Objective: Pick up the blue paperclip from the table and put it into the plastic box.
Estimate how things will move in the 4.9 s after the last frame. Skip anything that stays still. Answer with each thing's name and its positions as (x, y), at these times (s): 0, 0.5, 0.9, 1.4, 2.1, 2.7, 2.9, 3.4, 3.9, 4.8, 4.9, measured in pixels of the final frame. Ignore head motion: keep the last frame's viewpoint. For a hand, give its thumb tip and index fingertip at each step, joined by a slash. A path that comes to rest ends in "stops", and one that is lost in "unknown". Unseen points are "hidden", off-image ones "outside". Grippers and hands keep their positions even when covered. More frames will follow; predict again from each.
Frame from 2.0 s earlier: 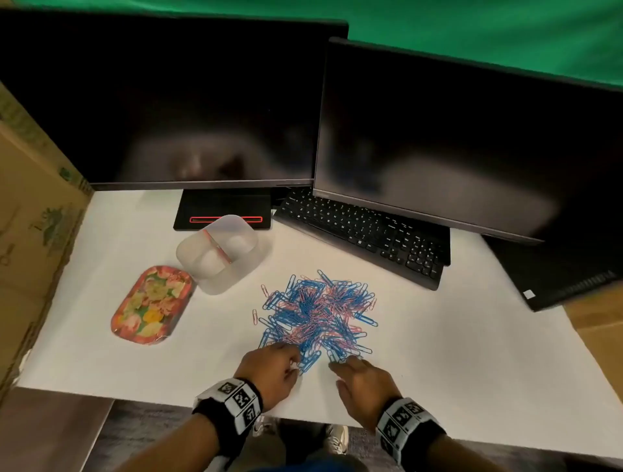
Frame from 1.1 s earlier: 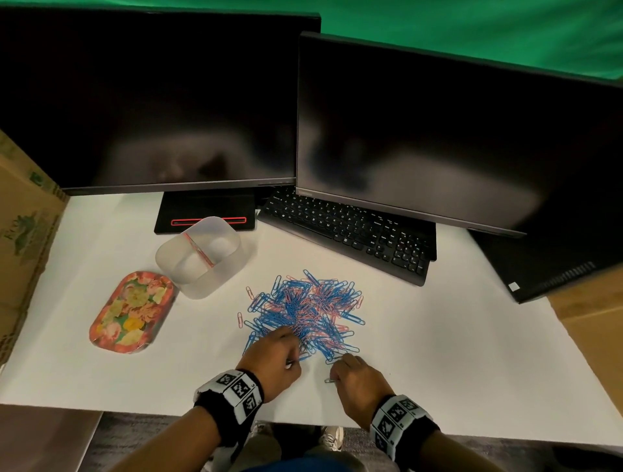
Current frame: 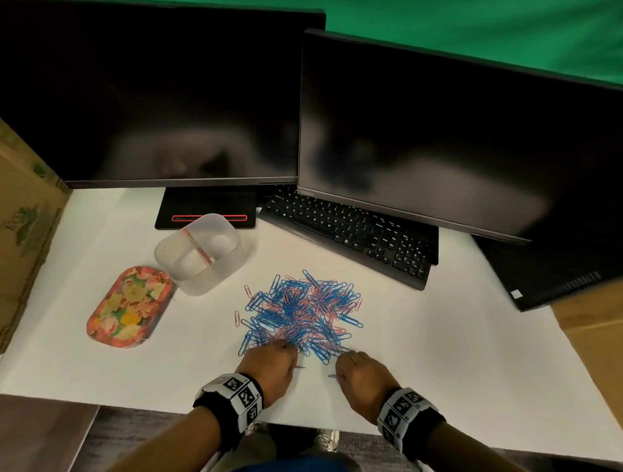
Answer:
blue paperclips: (297, 367) (260, 307) hidden hidden (180, 264) stops
blue paperclips: (334, 376) (262, 305) (201, 245) (198, 257) (193, 272) stops
bunch of blue paperclips: hidden hidden hidden hidden hidden hidden hidden hidden (243, 315) (235, 326) (237, 324)
bunch of blue paperclips: hidden hidden hidden hidden hidden hidden hidden (298, 315) (312, 311) hidden hidden
left hand: (291, 360)/(294, 359) (264, 314)/(264, 309) (182, 248)/(183, 247) (211, 267)/(213, 267) (256, 342)/(250, 342) (227, 332)/(232, 328) (250, 339)/(247, 337) (237, 331)/(242, 330) (228, 318)/(241, 313) (223, 320)/(234, 320) (233, 324)/(238, 325)
right hand: (343, 395)/(344, 386) (295, 316)/(300, 324) (194, 256)/(192, 261) (246, 270)/(237, 276) (282, 346)/(282, 345) (303, 364)/(291, 352) (291, 327)/(286, 331) (300, 325)/(298, 324) (310, 304)/(305, 308) (285, 349)/(284, 338) (285, 345)/(287, 338)

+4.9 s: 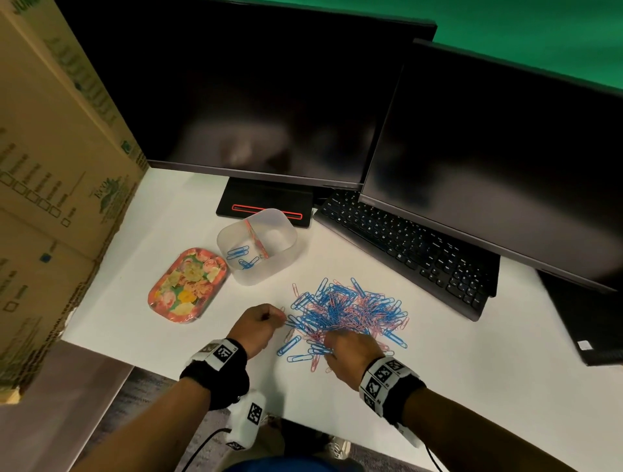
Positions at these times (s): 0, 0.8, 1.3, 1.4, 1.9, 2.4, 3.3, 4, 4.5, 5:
bunch of blue paperclips: (283, 320) (294, 352) (278, 336) (265, 325) (254, 262) (246, 259) hidden hidden hidden hidden
bunch of blue paperclips: hidden hidden hidden (335, 319) (334, 303) (271, 238) hidden hidden hidden hidden
bunch of blue paperclips: hidden hidden hidden hidden hidden hidden hidden (293, 314) (276, 309) hidden
left hand: (280, 319)/(285, 322) (289, 349)/(288, 348) (278, 337)/(283, 336) (273, 327)/(279, 329) (253, 266)/(260, 261) (237, 231)/(243, 237) (288, 323)/(296, 319) (283, 313)/(287, 315) (262, 307)/(278, 314) (273, 295)/(271, 312)
right hand: (327, 350)/(329, 344) (323, 342)/(319, 332) (318, 329)/(317, 331) (321, 321)/(319, 326) (312, 290)/(313, 291) (260, 227)/(257, 227) (340, 309)/(332, 317) (317, 321)/(318, 325) (327, 326)/(327, 334) (314, 322)/(311, 313)

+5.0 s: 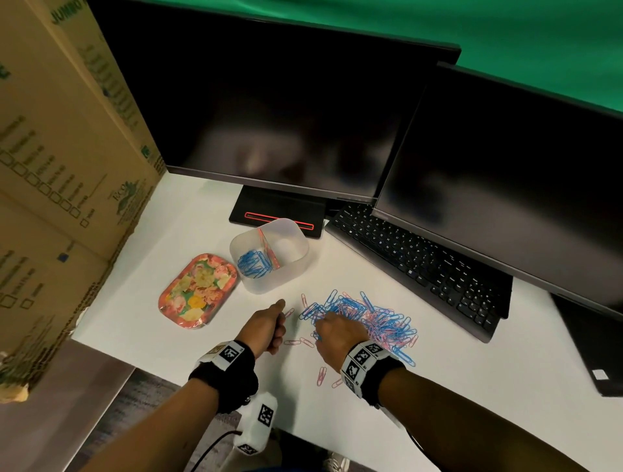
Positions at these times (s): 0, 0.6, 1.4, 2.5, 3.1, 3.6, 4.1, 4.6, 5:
bunch of blue paperclips: hidden hidden hidden (304, 328) (321, 335) (334, 341) (279, 265) (253, 258) hidden
bunch of blue paperclips: hidden hidden (370, 380) (396, 363) (396, 364) (396, 365) (321, 282) hidden hidden
left hand: (283, 305)/(280, 323) (317, 342)/(323, 337) (313, 326)/(319, 325) (306, 321)/(313, 318) (345, 354)/(342, 355) (340, 344)/(339, 351) (276, 273)/(274, 277) (244, 265)/(247, 256) (262, 271)/(274, 263)
right hand: (322, 335)/(319, 325) (358, 314)/(351, 311) (363, 382)/(371, 371) (387, 351)/(388, 356) (377, 362)/(374, 358) (382, 364)/(383, 368) (314, 288)/(317, 291) (276, 249)/(267, 243) (373, 301)/(361, 297)

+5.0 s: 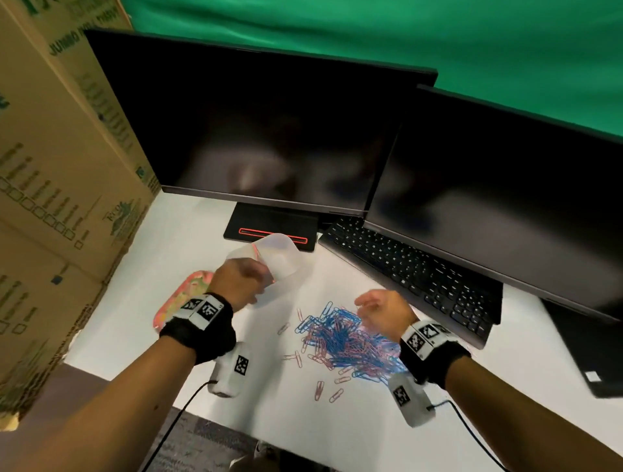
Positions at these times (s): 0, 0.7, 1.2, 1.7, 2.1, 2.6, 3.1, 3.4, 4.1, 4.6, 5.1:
bunch of blue paperclips: hidden hidden hidden (309, 326) (308, 326) (323, 342) (320, 328) (316, 325) (284, 319) (230, 270) hidden
bunch of blue paperclips: hidden hidden (342, 330) (355, 323) (366, 317) (372, 332) (363, 328) (357, 326) (345, 321) (256, 272) hidden
left hand: (256, 286)/(268, 278) (323, 343)/(329, 339) (303, 333)/(316, 323) (291, 333)/(309, 329) (303, 317)/(304, 327) (326, 342)/(321, 339) (324, 337)/(322, 328) (307, 331)/(319, 327) (285, 290)/(296, 310) (225, 237)/(242, 252) (244, 256)/(253, 257)
right hand: (367, 312)/(354, 308) (389, 367)/(383, 368) (334, 335)/(348, 318) (363, 324)/(351, 322) (367, 330)/(364, 319) (366, 326)/(367, 324) (360, 319)/(356, 324) (356, 320)/(345, 326) (330, 324)/(333, 333) (259, 260)/(254, 265) (279, 251)/(268, 250)

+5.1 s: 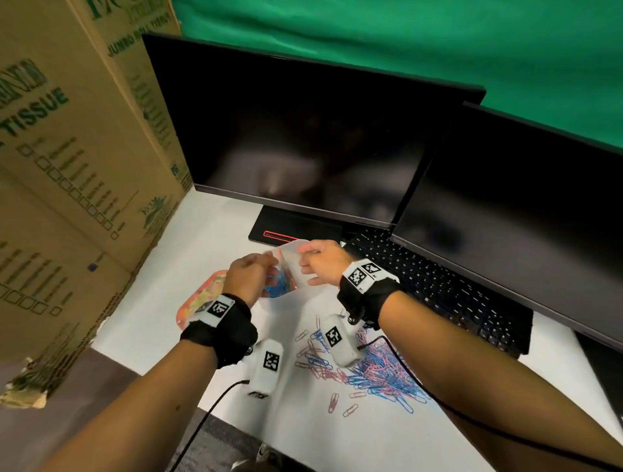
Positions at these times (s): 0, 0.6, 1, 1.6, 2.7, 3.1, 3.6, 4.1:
bunch of blue paperclips: hidden (333, 330) (333, 328) (331, 319) (278, 258) hidden hidden hidden
left hand: (271, 260)/(279, 262) (325, 335)/(320, 324) (314, 330)/(316, 329) (322, 320)/(326, 311) (270, 261)/(271, 255) (287, 283)/(291, 280) (313, 340)/(314, 341) (300, 322)/(298, 315)
right hand: (305, 258)/(294, 256) (347, 335)/(339, 323) (355, 327)/(346, 318) (347, 317)/(331, 305) (312, 264)/(309, 267) (344, 330)/(335, 338) (337, 356)/(331, 358) (330, 353)/(329, 343)

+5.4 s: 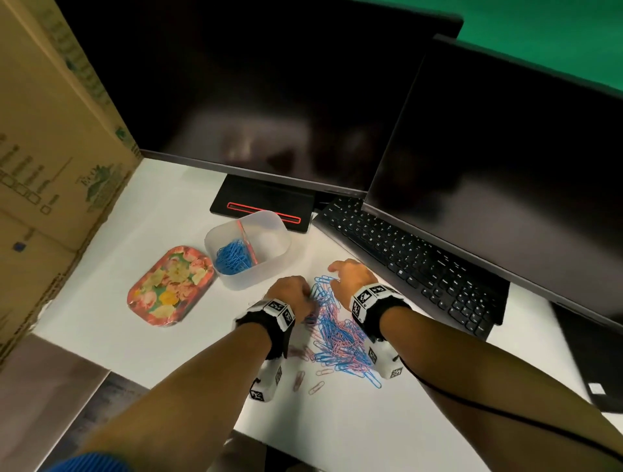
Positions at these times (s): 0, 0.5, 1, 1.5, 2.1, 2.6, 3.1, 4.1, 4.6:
bunch of blue paperclips: hidden (298, 290) (309, 305) (255, 260) hidden hidden hidden hidden hidden
blue paperclips: hidden (329, 276) (332, 281) (294, 268) hidden hidden hidden hidden hidden
blue paperclips: hidden hidden hidden hidden hidden hidden (391, 366) (399, 363) (405, 359)
left hand: (316, 302)/(308, 296) (301, 290)/(302, 294) (296, 301)/(303, 303) (251, 262)/(255, 262) (217, 249)/(227, 238) (311, 317)/(321, 315) (308, 316)/(306, 313) (312, 322)/(323, 322) (314, 339)/(326, 330)
right hand: (336, 278)/(329, 267) (343, 282)/(341, 274) (342, 283)/(329, 276) (304, 269)/(292, 261) (304, 256)/(287, 252) (395, 329)/(382, 329) (391, 372)/(387, 353) (399, 352)/(397, 359) (397, 346)/(407, 350)

